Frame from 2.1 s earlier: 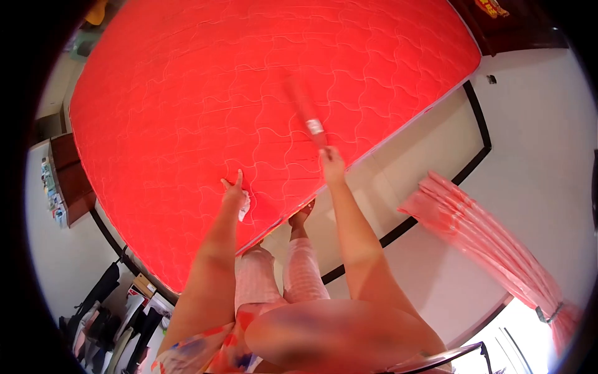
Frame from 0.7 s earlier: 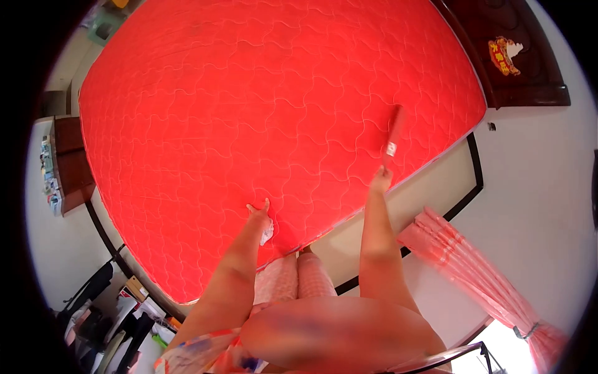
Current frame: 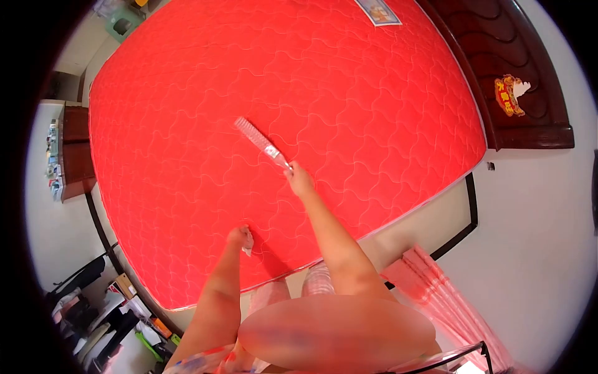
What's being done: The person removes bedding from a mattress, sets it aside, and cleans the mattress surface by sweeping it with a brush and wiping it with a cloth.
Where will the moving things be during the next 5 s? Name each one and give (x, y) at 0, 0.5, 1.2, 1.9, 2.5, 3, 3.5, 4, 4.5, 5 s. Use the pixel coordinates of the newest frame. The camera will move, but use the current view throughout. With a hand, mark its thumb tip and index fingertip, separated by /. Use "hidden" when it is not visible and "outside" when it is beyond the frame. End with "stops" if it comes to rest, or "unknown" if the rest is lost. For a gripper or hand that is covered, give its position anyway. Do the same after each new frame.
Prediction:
red hand brush: (264, 145) (415, 139) (301, 90) (436, 138) (359, 148) (439, 232) (347, 209) (427, 252) (361, 226) (413, 237)
small white cloth: (248, 242) (292, 163) (307, 156) (311, 150) (308, 152) (301, 163) (294, 192) stops
left hand: (245, 227)/(248, 222) (298, 170)/(295, 154) (309, 170)/(308, 156) (319, 171)/(314, 153) (314, 174)/(316, 150) (304, 178)/(307, 159) (294, 208)/(300, 190) (293, 207)/(299, 190) (299, 203)/(299, 195) (302, 209)/(301, 193)
right hand: (285, 171)/(291, 168) (405, 163)/(406, 165) (323, 106)/(325, 105) (423, 156)/(422, 158) (366, 180)/(369, 179) (423, 240)/(421, 240) (362, 239)/(365, 235) (412, 264)/(413, 265) (372, 254)/(376, 249) (396, 263)/(399, 262)

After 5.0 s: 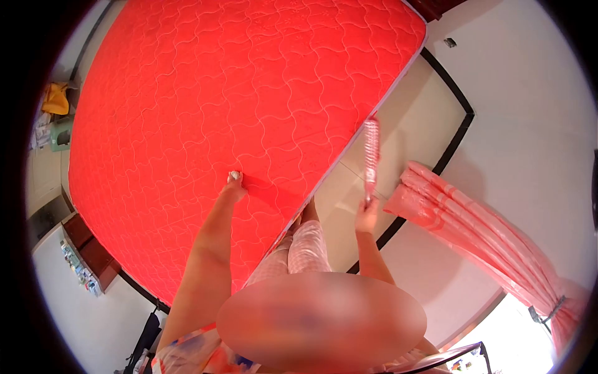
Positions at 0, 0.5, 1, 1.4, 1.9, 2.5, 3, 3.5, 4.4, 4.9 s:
red hand brush: (371, 161) (325, 129) (348, 143) (404, 141) (266, 80) (421, 59) (378, 31) (238, 24) outside outside
small white cloth: (235, 177) (235, 177) (234, 177) (236, 179) (235, 153) (286, 98) (262, 84) (217, 61) (228, 36) (229, 38)
left hand: (246, 189)/(241, 173) (247, 191)/(240, 172) (244, 191)/(240, 172) (242, 190)/(240, 174) (244, 162)/(237, 148) (312, 97)/(298, 83) (278, 90)/(267, 73) (246, 59)/(224, 46) (260, 34)/(243, 22) (260, 38)/(241, 23)
right hand: (363, 199)/(369, 196) (330, 167)/(333, 165) (342, 180)/(345, 178) (387, 162)/(391, 163) (292, 105)/(296, 102) (418, 82)/(418, 83) (381, 60)/(383, 62) (268, 28)/(273, 27) outside outside

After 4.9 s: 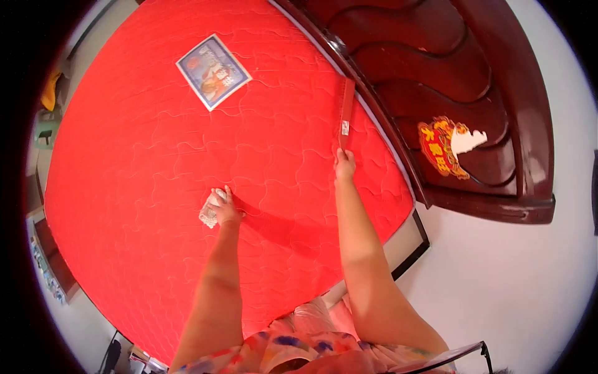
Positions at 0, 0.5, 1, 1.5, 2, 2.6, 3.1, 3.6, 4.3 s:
red hand brush: (346, 118) (398, 207) (383, 244) (377, 264) (393, 226) (418, 226) (411, 273) (371, 290) (281, 363)
small white cloth: (212, 209) (215, 212) (266, 252) (274, 271) (293, 271) (294, 271) (301, 275) (296, 343) outside
left hand: (243, 216)/(226, 186) (244, 218)/(227, 189) (285, 262)/(285, 244) (293, 279)/(291, 261) (320, 279)/(302, 258) (320, 283)/(305, 258) (302, 274)/(300, 264) (288, 341)/(290, 335) outside
right hand: (339, 149)/(339, 151) (386, 232)/(386, 233) (369, 273)/(371, 270) (369, 289)/(371, 286) (391, 254)/(398, 243) (418, 253)/(423, 242) (407, 298)/(418, 286) (363, 314)/(372, 301) (296, 372)/(290, 361)

